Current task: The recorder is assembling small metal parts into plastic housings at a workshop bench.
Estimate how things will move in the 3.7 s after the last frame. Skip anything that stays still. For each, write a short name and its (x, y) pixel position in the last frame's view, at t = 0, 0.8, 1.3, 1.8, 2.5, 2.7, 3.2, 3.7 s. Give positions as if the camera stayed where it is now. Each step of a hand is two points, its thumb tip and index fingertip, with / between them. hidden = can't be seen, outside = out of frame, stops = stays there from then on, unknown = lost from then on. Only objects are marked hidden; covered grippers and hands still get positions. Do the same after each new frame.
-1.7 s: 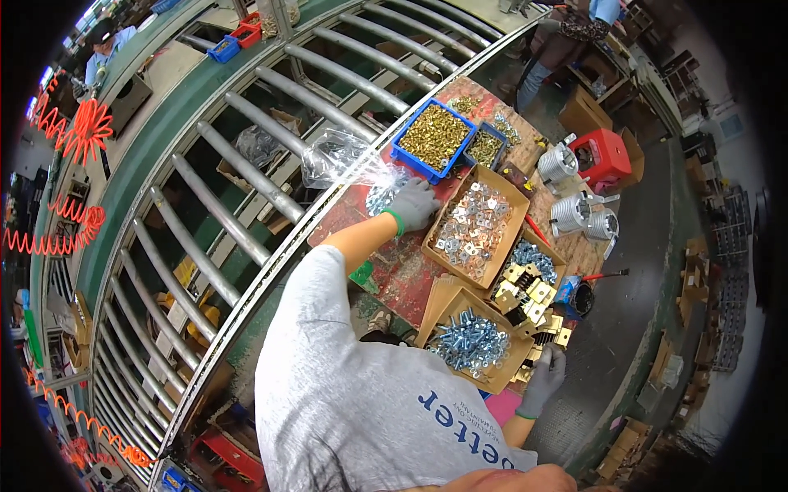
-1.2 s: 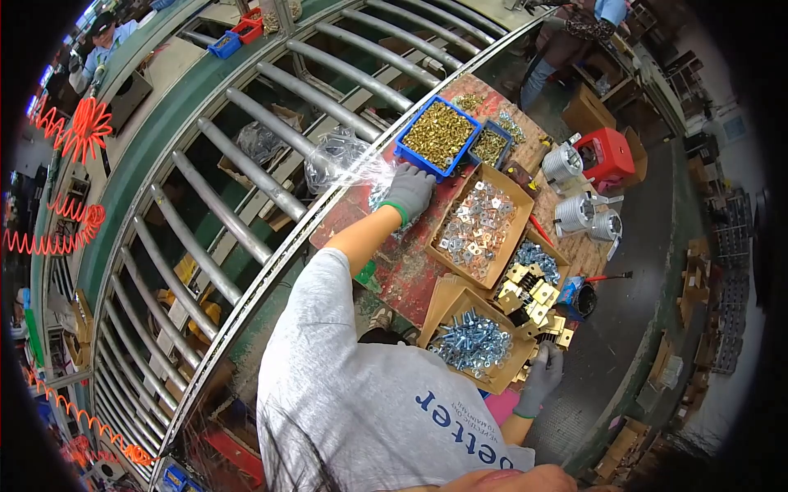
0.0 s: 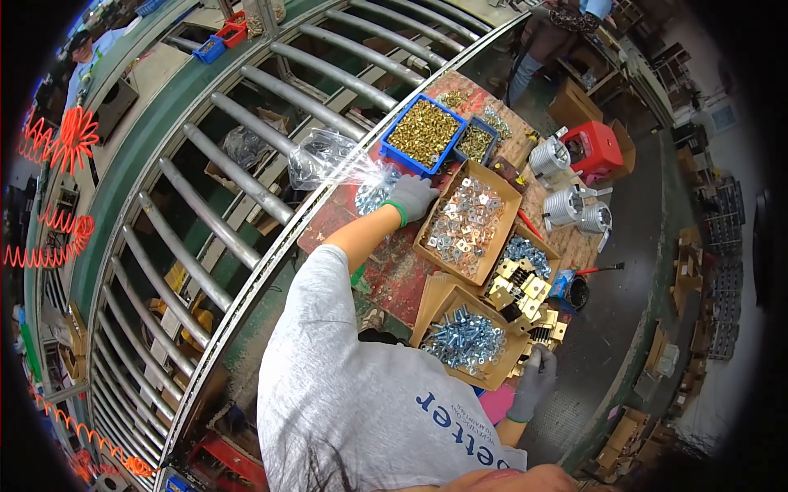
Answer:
left hand: (426, 200)/(432, 195) (394, 186)/(403, 186) (365, 216)/(363, 207) (368, 227)/(358, 215) (425, 206)/(422, 195) (435, 203)/(432, 196) (437, 204)/(438, 199) (438, 196)/(439, 189)
right hand: (535, 353)/(533, 348) (512, 336)/(509, 331) (480, 278)/(481, 269) (447, 183)/(451, 178) (439, 185)/(450, 181) (445, 183)/(451, 181) (446, 187)/(452, 184) (456, 189)/(459, 188)

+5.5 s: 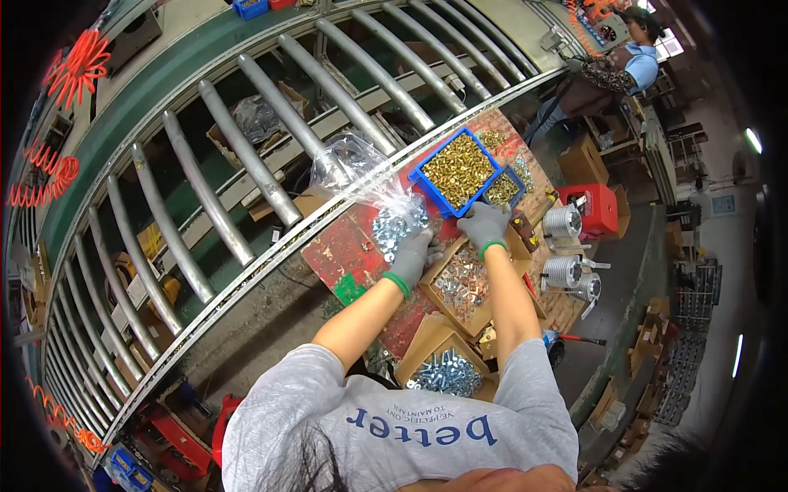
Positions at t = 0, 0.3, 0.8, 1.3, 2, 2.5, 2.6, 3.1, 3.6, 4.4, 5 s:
handful of small screws and bolts: hidden (444, 241) (436, 247) (427, 253) (402, 273) (384, 286) (396, 308) (411, 350) (418, 363) (424, 364) (413, 366)
left hand: (429, 230)/(436, 231) (440, 227)/(451, 232) (445, 262)/(440, 246) (435, 252)/(431, 249) (357, 222)/(346, 211) (385, 272)/(386, 282) (398, 291)/(399, 303) (422, 334)/(429, 336) (429, 352)/(438, 350) (431, 345)/(438, 353) (419, 346)/(426, 357)
right hand: (458, 222)/(469, 217) (476, 219)/(476, 214) (460, 200)/(464, 197) (475, 266)/(477, 262) (479, 404)/(479, 398) (441, 373)/(456, 361) (443, 369)/(453, 358) (449, 371)/(454, 362) (443, 368)/(449, 360) (450, 369)/(452, 360) (442, 362)/(448, 348)

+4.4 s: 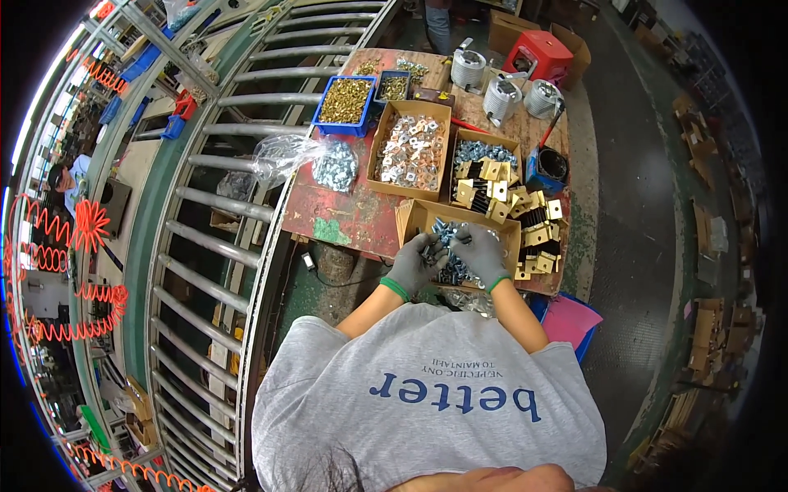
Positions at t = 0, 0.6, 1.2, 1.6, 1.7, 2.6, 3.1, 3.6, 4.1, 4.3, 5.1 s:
cardboard box of black sheets: hidden hidden hidden hidden hidden (143, 430) (143, 430) (143, 430) (142, 423) (141, 429) (127, 390)
handful of small screws and bolts: (431, 253) (416, 259) (405, 284) (396, 303) (382, 304) (290, 449) outside (237, 479) hidden hidden hidden
left hand: (425, 233)/(436, 236) (408, 238)/(421, 243) (392, 266)/(406, 266) (389, 295)/(394, 292) (364, 296)/(375, 295) (278, 452)/(277, 446) outside (230, 481)/(232, 474) (234, 465)/(239, 460) (223, 464)/(227, 459) (223, 460)/(228, 455)
right hand: (457, 243)/(457, 235) (457, 246)/(455, 232) (450, 234)/(455, 226) (455, 222)/(455, 212) (455, 218)/(454, 210) (238, 350)/(238, 347) (173, 416)/(171, 415) (159, 434)/(153, 429) (150, 421)/(147, 416) (146, 423)/(145, 421) (137, 385)/(135, 384)

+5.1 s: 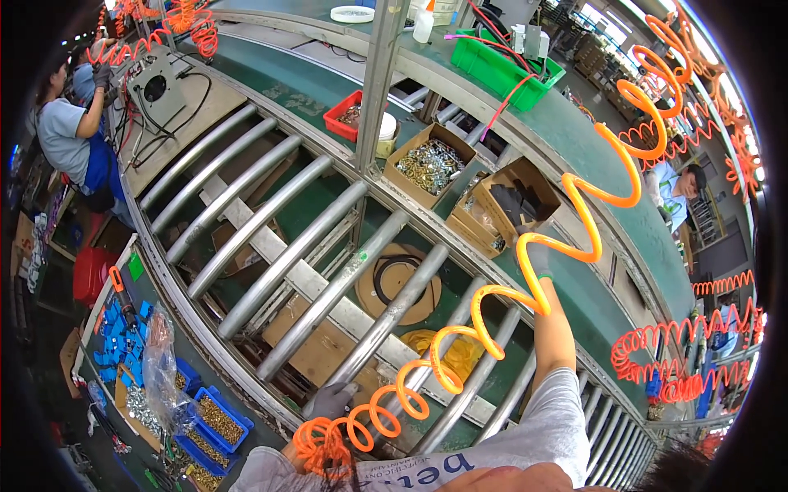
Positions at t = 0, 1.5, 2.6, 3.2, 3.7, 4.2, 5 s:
cardboard box of mixed fasteners: (430, 166) (426, 170) (412, 204) (383, 242) (382, 312) (411, 366) (421, 364)
left hand: (352, 384)/(358, 387) (342, 304)/(346, 295) (386, 229)/(363, 224) (358, 271)/(358, 261) (340, 318)/(346, 312) (344, 325)/(348, 310) (378, 364)/(366, 346)
right hand: (518, 237)/(518, 228) (416, 203)/(416, 197) (419, 257)/(417, 248) (411, 226)/(418, 211) (438, 302)/(441, 298) (459, 383)/(464, 380) (463, 388)/(469, 384)

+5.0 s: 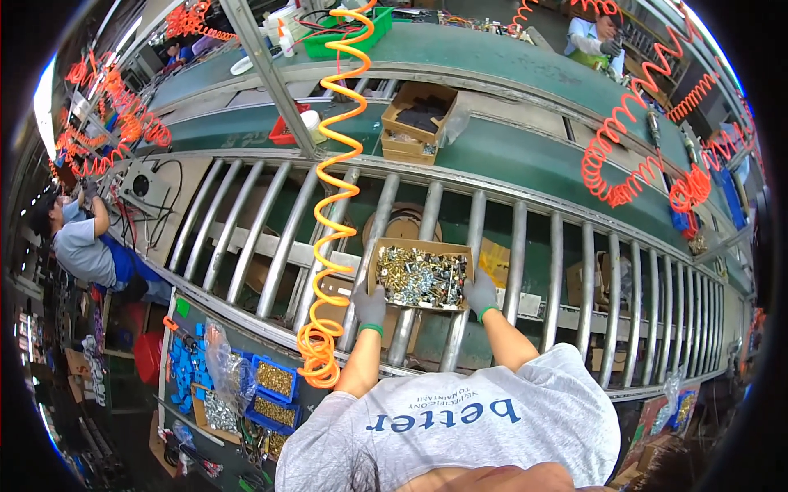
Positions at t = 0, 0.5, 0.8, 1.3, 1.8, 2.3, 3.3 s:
cardboard box of mixed fasteners: (421, 276) (444, 306) (462, 351) (542, 426) (608, 425) (624, 421) (646, 435)
left hand: (384, 288)/(371, 280) (397, 316)/(393, 297) (418, 367)/(420, 347) (517, 420)/(531, 405) (602, 405)/(610, 396) (632, 396)/(632, 394) (623, 476)/(627, 476)
right hand: (469, 281)/(474, 277) (492, 322)/(497, 321) (510, 370)/(515, 367) (552, 461)/(551, 461) (607, 461)/(606, 463) (630, 482)/(631, 480) outside/(611, 490)

